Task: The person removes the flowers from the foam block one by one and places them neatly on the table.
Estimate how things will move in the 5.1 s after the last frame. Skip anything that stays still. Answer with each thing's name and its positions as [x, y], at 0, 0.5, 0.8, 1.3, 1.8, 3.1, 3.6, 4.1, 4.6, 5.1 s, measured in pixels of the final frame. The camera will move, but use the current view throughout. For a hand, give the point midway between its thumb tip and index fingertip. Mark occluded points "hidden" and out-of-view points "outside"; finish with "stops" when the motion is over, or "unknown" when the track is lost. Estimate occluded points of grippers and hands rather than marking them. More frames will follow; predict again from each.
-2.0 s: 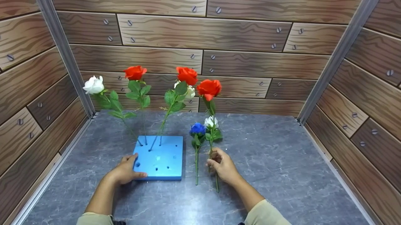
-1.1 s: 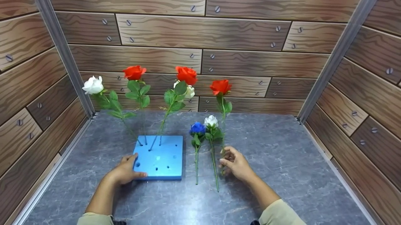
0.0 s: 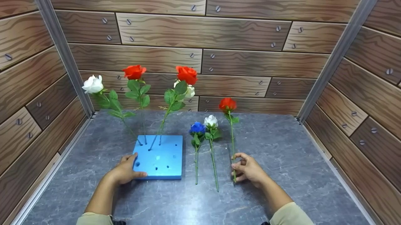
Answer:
red rose with short stem: [232, 134] [232, 139] [230, 143] stops
right hand: [236, 164] [237, 167] [237, 169] [236, 171] [237, 172] [217, 162] [192, 152] [178, 146] [172, 140] [165, 142]

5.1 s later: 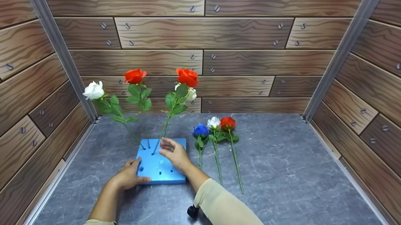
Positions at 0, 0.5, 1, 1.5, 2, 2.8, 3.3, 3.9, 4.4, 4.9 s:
red rose with long leafy stem: [172, 109] [172, 109] [176, 116] [165, 137] [173, 135] [188, 125] [195, 115] [198, 114] [201, 115] [204, 115]
right hand: [168, 146] [167, 145] [165, 148] [161, 154] [162, 153] [168, 147] [175, 143] [180, 140] [184, 140] [190, 143]

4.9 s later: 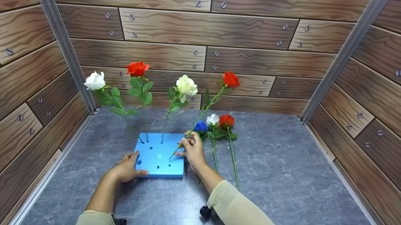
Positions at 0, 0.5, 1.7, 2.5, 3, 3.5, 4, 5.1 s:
red rose with long leafy stem: [205, 112] [206, 113] [216, 116] [229, 123] [235, 128] [243, 131] [250, 138] [249, 146]
right hand: [189, 138] [194, 141] [210, 146] [228, 155] [236, 160] [244, 161] [253, 166] [256, 167]

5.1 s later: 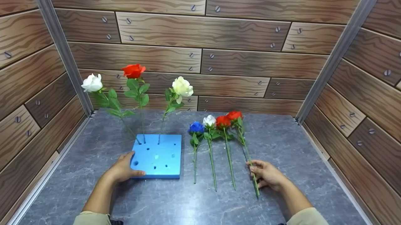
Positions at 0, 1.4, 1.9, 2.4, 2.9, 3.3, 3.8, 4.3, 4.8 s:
right hand: [252, 166] [251, 170] [250, 171] [249, 168] [246, 159] [232, 153] [213, 149] [197, 148] [187, 143]

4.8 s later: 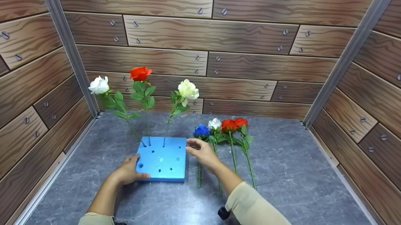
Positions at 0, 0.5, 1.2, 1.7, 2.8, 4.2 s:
cream rose: [173, 111] [173, 111] [173, 111] [173, 111] [173, 117] [178, 120]
right hand: [192, 147] [185, 144] [178, 140] [174, 139] [169, 142] [169, 142]

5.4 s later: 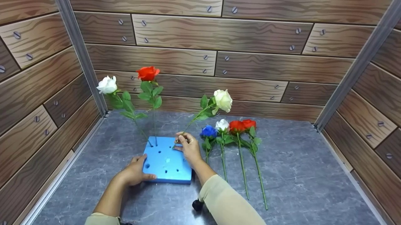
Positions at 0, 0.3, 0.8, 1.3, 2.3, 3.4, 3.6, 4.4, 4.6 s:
cream rose: [201, 114] [201, 115] [200, 115] [201, 112] [206, 117] [221, 122] [224, 124] [235, 127] [240, 128]
right hand: [184, 138] [185, 138] [185, 137] [189, 134] [203, 146] [222, 151] [225, 152] [236, 155] [241, 155]

